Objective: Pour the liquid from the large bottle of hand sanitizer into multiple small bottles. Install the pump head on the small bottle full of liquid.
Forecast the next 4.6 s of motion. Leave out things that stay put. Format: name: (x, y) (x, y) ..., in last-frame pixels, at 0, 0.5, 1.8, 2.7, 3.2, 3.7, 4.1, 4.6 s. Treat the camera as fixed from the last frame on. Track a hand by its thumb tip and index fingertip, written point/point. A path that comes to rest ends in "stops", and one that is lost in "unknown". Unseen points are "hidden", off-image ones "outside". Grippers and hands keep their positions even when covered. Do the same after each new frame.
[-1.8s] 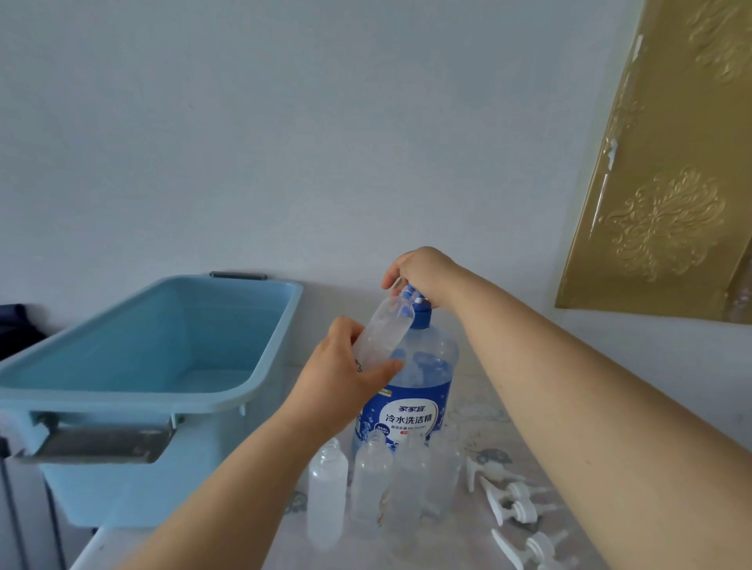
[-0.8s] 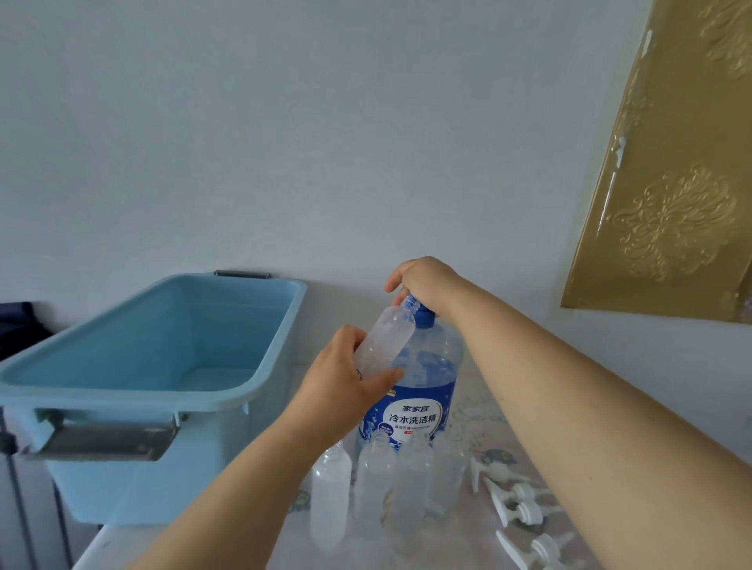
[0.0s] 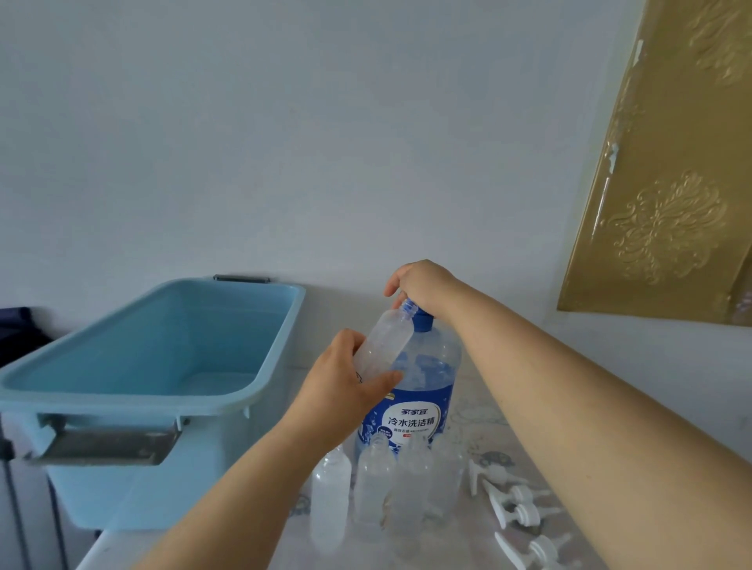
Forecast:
small frosted plastic bottle: (383, 344) (385, 339) (400, 393) (421, 519) (416, 524) (424, 531) (424, 533) (425, 538)
white pump head with tube: outside outside outside outside outside (523, 430) (499, 380) (453, 461)
blue pump head of large bottle: (414, 302) (416, 295) (421, 277) stops
left hand: (400, 366)/(373, 347) (404, 358)/(378, 341) (443, 433)/(411, 394) (444, 547)/(416, 486) (440, 559)/(414, 492) (445, 560)/(425, 491) (447, 564)/(426, 486) (450, 564)/(428, 486)
right hand: (403, 290)/(388, 292) (404, 283)/(389, 288) (460, 254)/(454, 261) (522, 546)/(504, 531) outside/(522, 562) (520, 440)/(519, 411) (497, 385)/(500, 363) (450, 468)/(442, 443)

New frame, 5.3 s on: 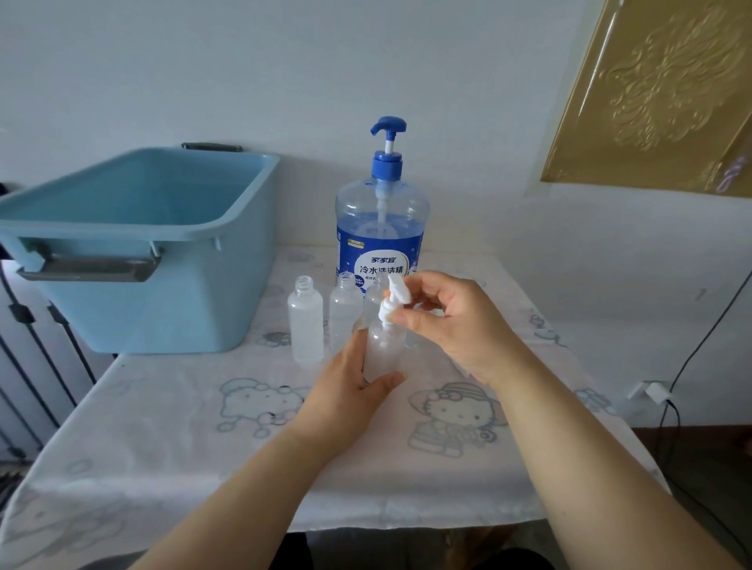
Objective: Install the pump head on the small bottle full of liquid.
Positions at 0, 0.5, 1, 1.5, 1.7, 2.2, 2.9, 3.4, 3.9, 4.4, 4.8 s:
small frosted plastic bottle: (384, 349) (383, 350) (384, 349) (385, 351) (385, 350) (385, 350) (385, 350) (375, 355) (245, 333) (229, 343) (229, 344)
white pump head with tube: (391, 308) (392, 305) (394, 305) (392, 308) (392, 305) (391, 307) (392, 307) (381, 307) (246, 282) (219, 292) (217, 296)
left hand: (400, 365)/(390, 333) (401, 366)/(392, 333) (400, 365)/(389, 322) (398, 365)/(383, 339) (399, 362)/(388, 319) (399, 364)/(384, 323) (399, 366)/(382, 310) (396, 378)/(385, 345) (264, 358)/(244, 338) (247, 362)/(210, 336) (303, 383)/(276, 328)
right hand: (384, 314)/(386, 301) (374, 318)/(380, 294) (371, 320)/(384, 299) (362, 328)/(382, 303) (369, 317)/(390, 306) (364, 325)/(390, 312) (371, 314)/(381, 310) (362, 315)/(387, 320) (216, 286)/(237, 296) (193, 298)/(222, 284) (309, 311)/(308, 294)

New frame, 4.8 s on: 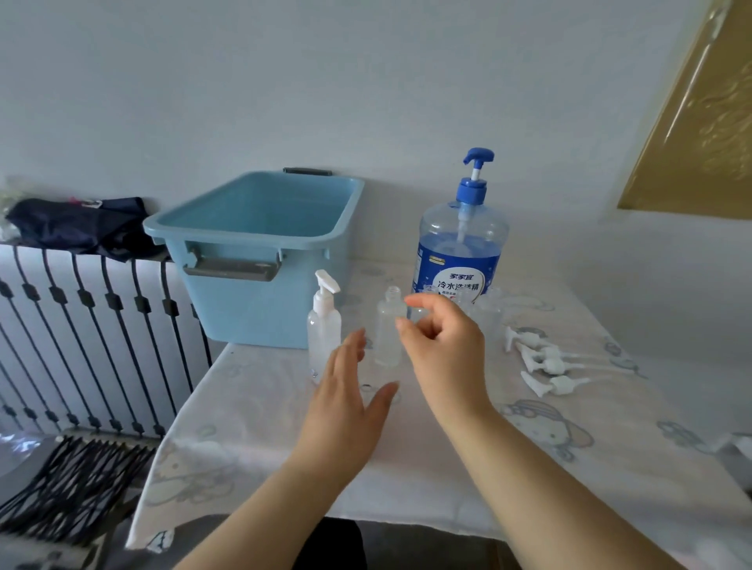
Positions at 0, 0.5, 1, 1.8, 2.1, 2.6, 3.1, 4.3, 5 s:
small frosted plastic bottle: (390, 328) (389, 325) (442, 357) (460, 363) stops
white pump head with tube: (560, 385) (560, 385) (552, 358) (536, 306) (540, 230) (489, 289) (480, 323) stops
left hand: (391, 382)/(369, 330) (405, 336)/(373, 307) (460, 371)/(436, 354) (478, 378)/(454, 343) (475, 378)/(456, 352) (482, 377)/(463, 349) (480, 378)/(459, 362) (481, 378)/(453, 357) (481, 379)/(461, 359)
right hand: (401, 317)/(401, 302) (450, 338)/(448, 323) (534, 366)/(523, 354) (523, 313)/(524, 314) (526, 237)/(521, 228) (478, 296)/(475, 285) (471, 334)/(467, 313) (458, 336)/(474, 323) (454, 338)/(474, 320)

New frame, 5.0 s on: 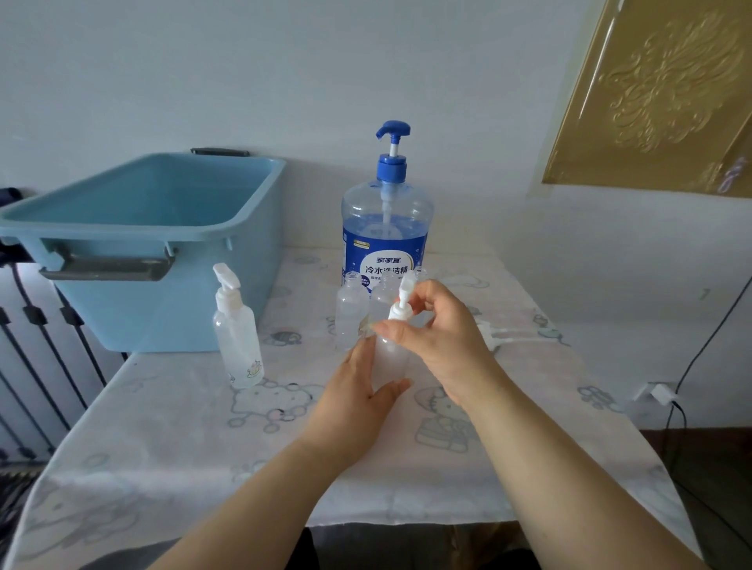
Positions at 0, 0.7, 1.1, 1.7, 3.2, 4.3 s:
small frosted plastic bottle: (390, 355) (391, 357) (390, 357) (390, 357) (289, 326) (289, 329)
white pump head with tube: (401, 309) (402, 312) (400, 312) (400, 312) (288, 275) (285, 285)
left hand: (407, 366)/(388, 346) (407, 367)/(386, 351) (406, 367)/(383, 347) (408, 365)/(383, 342) (306, 387)/(277, 334) (361, 329)/(347, 308)
right hand: (371, 327)/(395, 306) (376, 335)/(393, 308) (378, 334)/(396, 306) (389, 325)/(388, 308) (266, 277)/(293, 300) (411, 304)/(407, 283)

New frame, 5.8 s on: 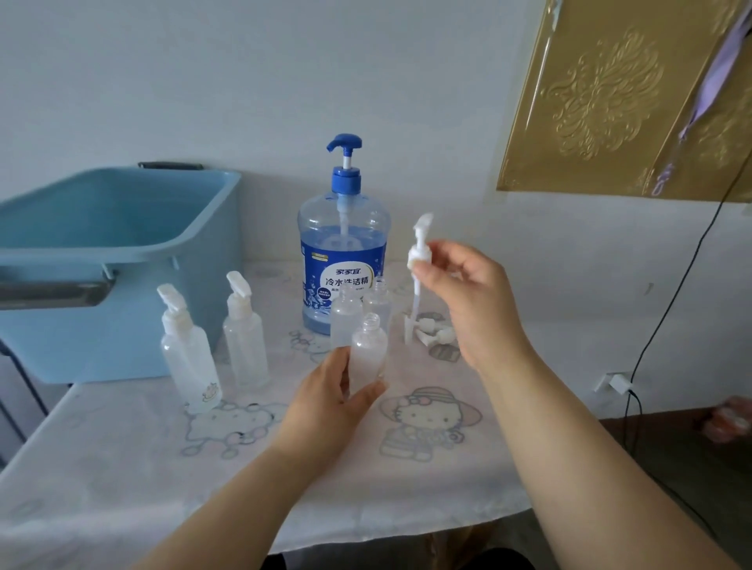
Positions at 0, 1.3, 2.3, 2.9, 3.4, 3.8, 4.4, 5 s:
small frosted plastic bottle: (367, 355) (368, 359) (369, 361) (368, 361) (369, 362) (369, 362) (371, 362) (318, 354)
white pump head with tube: (419, 255) (369, 314) (375, 313) (373, 313) (373, 315) (375, 316) (375, 315) (325, 299)
left hand: (385, 382)/(364, 374) (383, 382)/(368, 367) (382, 381)/(358, 374) (382, 383)/(359, 375) (383, 385)/(361, 378) (384, 386)/(366, 373) (382, 386)/(363, 378) (332, 381)/(309, 341)
right hand: (412, 262)/(412, 256) (371, 314)/(362, 294) (344, 327)/(365, 310) (349, 330)/(367, 315) (349, 336)/(365, 324) (353, 331)/(352, 315) (350, 326)/(385, 332) (301, 303)/(347, 328)

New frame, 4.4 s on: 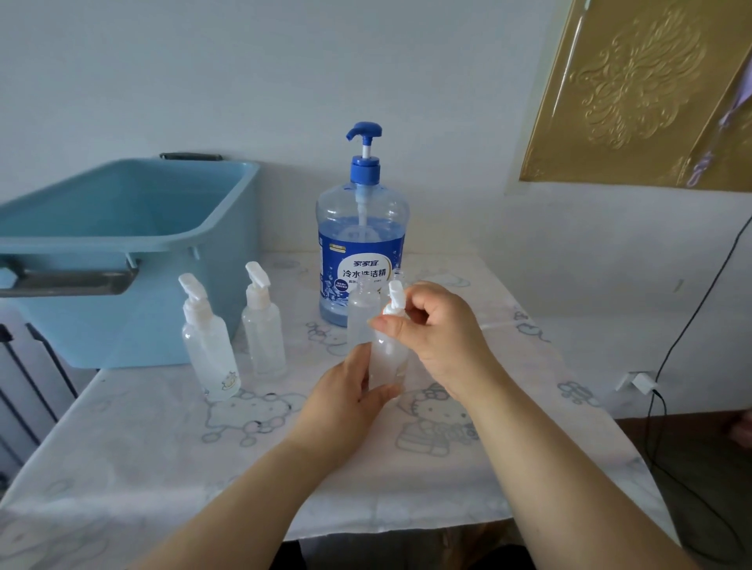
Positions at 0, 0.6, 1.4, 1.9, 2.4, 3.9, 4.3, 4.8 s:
small frosted plastic bottle: (388, 356) (336, 347) (304, 330) stops
small frosted plastic bottle: (364, 311) (364, 311) (364, 311) (360, 314) (370, 329) (383, 342) stops
white pump head with tube: (394, 309) (344, 291) (300, 286) stops
white pump head with tube: hidden (454, 333) (454, 333) (460, 332) (465, 331) (398, 244) (389, 299) (396, 302)
left hand: (399, 381)/(381, 372) (349, 374)/(327, 334) (348, 374)/(331, 326) (379, 328)/(343, 287) (383, 346)/(367, 323) (395, 362)/(386, 352) (398, 364)/(387, 355) (396, 365)/(379, 361)
right hand: (368, 320)/(403, 326) (319, 295)/(366, 322) (342, 278)/(346, 277) (429, 311)/(427, 305) (463, 336)/(460, 316) (390, 246)/(387, 244) (382, 305)/(380, 302) (369, 311)/(391, 300)

